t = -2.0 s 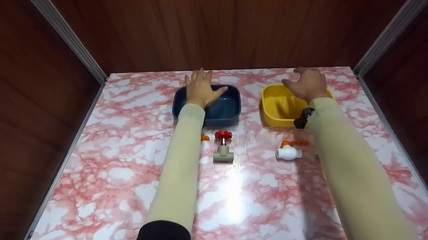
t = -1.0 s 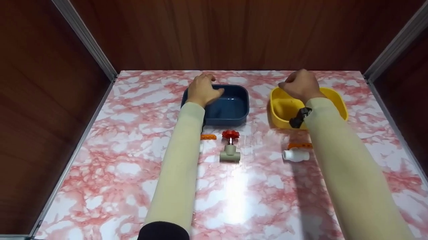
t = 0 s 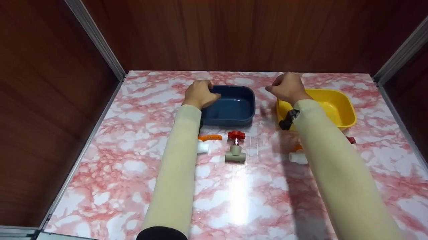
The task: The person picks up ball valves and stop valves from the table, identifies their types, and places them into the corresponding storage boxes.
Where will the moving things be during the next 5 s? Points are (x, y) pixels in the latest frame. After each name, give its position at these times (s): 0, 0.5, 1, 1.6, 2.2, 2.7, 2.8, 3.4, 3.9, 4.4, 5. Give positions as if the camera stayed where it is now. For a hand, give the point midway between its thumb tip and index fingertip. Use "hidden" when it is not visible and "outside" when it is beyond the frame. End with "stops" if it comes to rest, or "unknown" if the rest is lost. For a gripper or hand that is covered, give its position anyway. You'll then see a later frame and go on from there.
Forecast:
white ball valve with orange handle: (203, 145) (203, 145) (203, 145) (203, 145) (203, 145) (203, 145) (203, 145) (200, 145) (202, 146) (198, 143) (200, 136)
left hand: (220, 90) (214, 98) (212, 108) (210, 118) (207, 125) (207, 134) (207, 135) (205, 139) (204, 145) (202, 141) (204, 134)
right hand: (270, 87) (263, 89) (259, 91) (256, 96) (259, 95) stops

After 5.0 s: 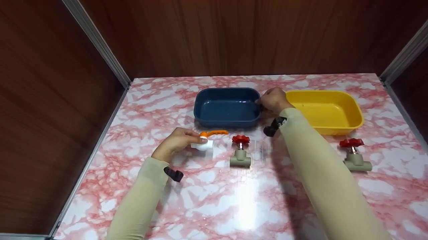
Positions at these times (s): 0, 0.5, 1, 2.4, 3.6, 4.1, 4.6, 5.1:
white ball valve with orange handle: (203, 142) (204, 135) (205, 129) (210, 107) (214, 102) stops
left hand: (208, 139) (210, 132) (210, 125) (213, 104) (217, 98) stops

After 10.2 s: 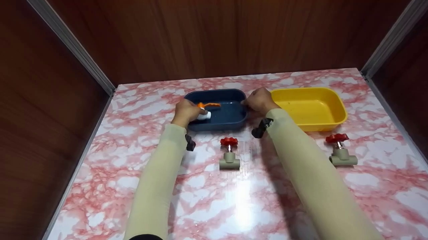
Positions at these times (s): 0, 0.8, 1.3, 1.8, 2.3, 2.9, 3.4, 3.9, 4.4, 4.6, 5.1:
left hand: (206, 109) (206, 110) (205, 109) (205, 110) (203, 110) (201, 108) (201, 108) (202, 101) (197, 97) (193, 96) (187, 98)

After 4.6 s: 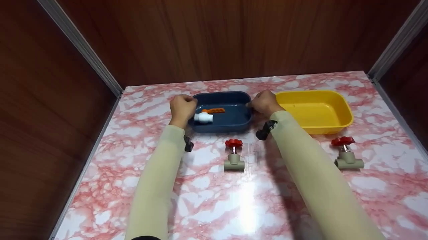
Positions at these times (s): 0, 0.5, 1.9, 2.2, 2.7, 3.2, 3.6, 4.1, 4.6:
left hand: (198, 98) (192, 99) (192, 105) stops
right hand: (252, 104) (252, 104) (253, 101) (258, 103) (264, 110) (280, 121) (298, 133) (306, 135) (306, 157)

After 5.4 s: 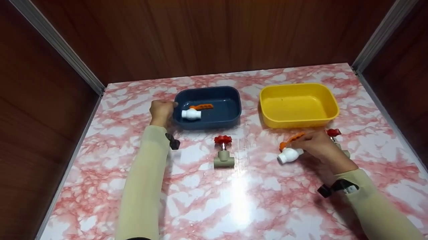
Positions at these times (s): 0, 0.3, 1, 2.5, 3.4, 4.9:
white ball valve with orange handle: (289, 153) (288, 154) (283, 153) (284, 140) (277, 132) (265, 123)
right hand: (291, 143) (290, 148) (287, 147) (288, 134) (283, 126) (272, 118)

